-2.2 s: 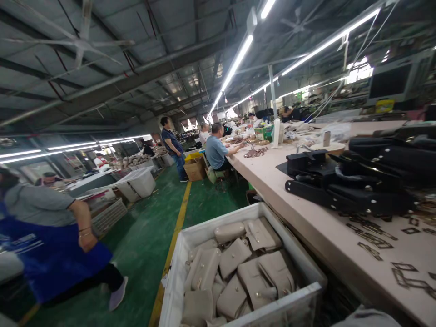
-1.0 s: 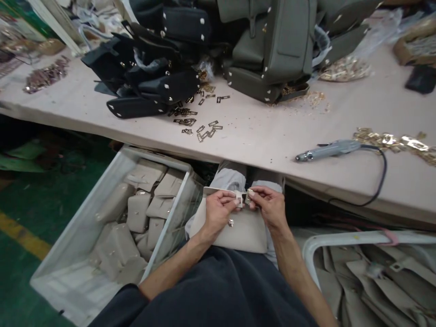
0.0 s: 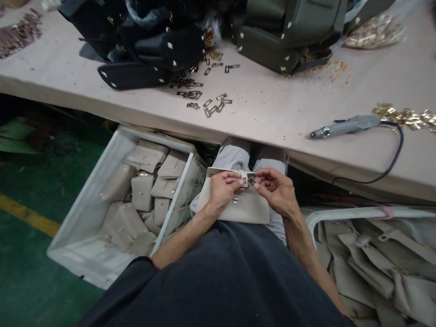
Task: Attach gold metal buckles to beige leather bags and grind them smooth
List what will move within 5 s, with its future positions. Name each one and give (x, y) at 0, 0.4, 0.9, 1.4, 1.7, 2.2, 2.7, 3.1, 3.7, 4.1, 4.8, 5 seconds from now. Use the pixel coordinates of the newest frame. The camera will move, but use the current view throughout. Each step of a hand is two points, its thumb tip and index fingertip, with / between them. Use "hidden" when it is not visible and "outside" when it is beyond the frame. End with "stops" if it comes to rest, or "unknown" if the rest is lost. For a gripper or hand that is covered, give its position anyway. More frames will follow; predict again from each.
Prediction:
gold buckle front plate: (251, 180) (252, 177) (245, 182) (246, 184) (248, 187) (244, 183) (248, 175) (249, 172) stops
left hand: (249, 181)/(241, 178) (249, 182)/(241, 179) (248, 183)/(241, 180) (249, 175)/(246, 180) (249, 178)/(248, 179) (249, 175)/(244, 179) (250, 180)/(246, 174) (251, 173)/(252, 169) (252, 170)/(251, 172) (251, 168)/(252, 173) stops
right hand: (254, 186)/(255, 178) (254, 177)/(254, 173) (244, 177)/(245, 176) (244, 178)/(243, 177) (247, 181)/(246, 177) (249, 189)/(244, 185) (254, 173)/(251, 176) (253, 170)/(249, 168) (252, 167)/(248, 169) (252, 169)/(248, 171) stops

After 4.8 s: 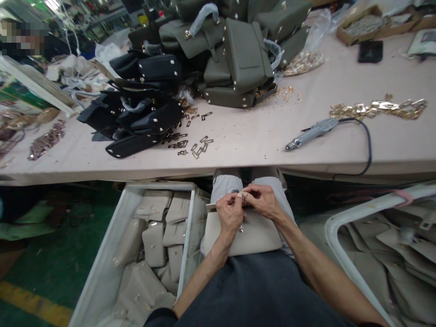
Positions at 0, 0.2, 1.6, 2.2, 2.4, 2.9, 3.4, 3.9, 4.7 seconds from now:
left hand: (242, 193)/(245, 198) (242, 194)/(245, 198) (241, 194)/(244, 201) (238, 192)/(242, 199) (239, 193)/(243, 200) (244, 198)/(243, 194) (249, 200)/(242, 199) (245, 198)/(245, 206) (240, 191)/(244, 199)
right hand: (243, 195)/(240, 195) (243, 196)/(240, 197) (244, 195)/(242, 200) (239, 192)/(239, 197) (237, 192)/(240, 197) (239, 188)/(242, 193) (239, 190)/(242, 195) (237, 193)/(240, 198) (220, 165)/(222, 164)

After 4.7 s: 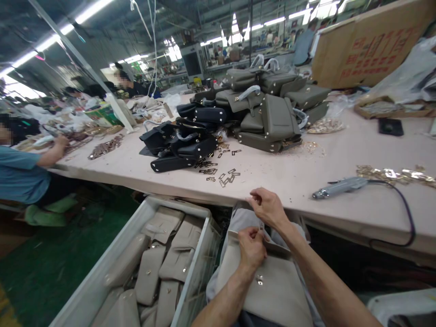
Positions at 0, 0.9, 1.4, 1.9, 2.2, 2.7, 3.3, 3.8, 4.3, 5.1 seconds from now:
beige leather bag: (264, 284) (258, 283) (261, 283) (263, 281) (263, 278) (265, 274) (263, 274) stops
gold buckle frame: hidden hidden (233, 184) (234, 182) (257, 195) (265, 223) (263, 227) stops
left hand: (265, 228)/(268, 238) (260, 223)/(264, 235) (261, 225)/(263, 228) (263, 225)/(265, 230) (262, 225)/(267, 231) (265, 225)/(269, 225) (264, 228)/(269, 226) (264, 227)/(268, 224) stops
right hand: (249, 198)/(250, 197) (235, 186)/(235, 186) (239, 186)/(236, 185) (237, 186)/(234, 186) (255, 198)/(253, 191) (266, 217)/(264, 216) (264, 218)/(262, 218) (264, 220)/(261, 217) (265, 224)/(261, 216) (263, 224)/(260, 217)

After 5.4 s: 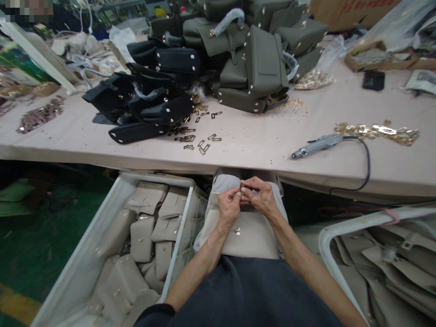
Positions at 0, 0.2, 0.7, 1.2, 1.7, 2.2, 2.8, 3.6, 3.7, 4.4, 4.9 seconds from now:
beige leather bag: (243, 233) (245, 231) (243, 229) (242, 228) (241, 227) (240, 217) stops
grey corded electric tool: (317, 146) (317, 146) (317, 144) (323, 140) (307, 128) (291, 117) stops
left hand: (244, 191)/(246, 186) (245, 189)/(246, 187) (245, 188)/(246, 191) (244, 187)/(246, 191) (243, 186)/(245, 191) (241, 183)/(244, 187) stops
right hand: (244, 187)/(241, 181) (244, 188)/(240, 183) (315, 139)/(331, 139) (320, 135)/(329, 137) (313, 113)/(313, 116) (295, 100)/(295, 108) (284, 106)/(288, 109) (285, 106)/(290, 110) stops

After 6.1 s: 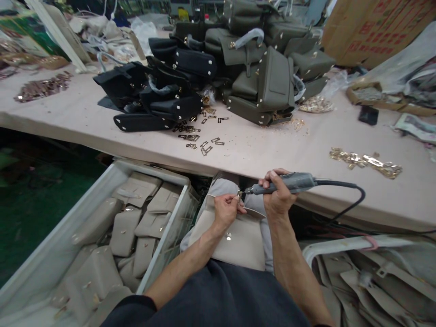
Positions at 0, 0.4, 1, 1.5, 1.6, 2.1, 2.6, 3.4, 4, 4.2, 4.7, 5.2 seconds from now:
beige leather bag: (232, 239) (231, 239) (230, 239) (230, 240) (230, 239) (229, 235) (227, 227) stops
grey corded electric tool: (282, 185) (278, 185) (263, 178) (262, 181) (275, 174) (289, 141) (281, 139) stops
left hand: (241, 196)/(243, 202) (242, 195)/(243, 202) (242, 198)/(242, 202) (241, 197)/(241, 201) (240, 196)/(241, 200) (242, 198)/(241, 196) (240, 193)/(239, 191) stops
right hand: (273, 173)/(276, 174) (264, 173)/(268, 174) (245, 176)/(251, 173) (248, 174)/(252, 174) (263, 168)/(266, 165) (293, 127)/(294, 134) (283, 128)/(286, 131) (281, 129)/(285, 131) (284, 128)/(287, 132) stops

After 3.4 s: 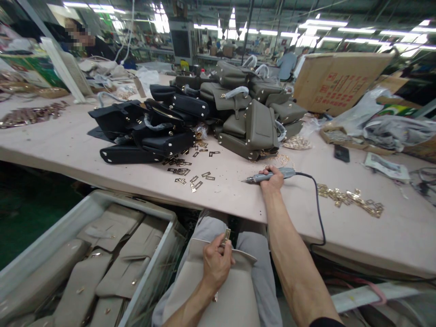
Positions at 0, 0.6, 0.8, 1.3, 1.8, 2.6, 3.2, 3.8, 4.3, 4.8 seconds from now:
grey corded electric tool: (270, 176) (272, 176) (272, 176) (272, 176) (272, 177) (273, 176) (273, 176) (274, 176) (274, 176) (279, 178)
right hand: (269, 167)/(273, 169) (272, 166)/(275, 170) (274, 165)/(276, 171) (273, 165)/(276, 170) (273, 166)/(276, 170) (273, 165)/(277, 170) (282, 165)/(277, 170) (282, 165)/(279, 170) (281, 165)/(279, 171) (286, 166)/(283, 173)

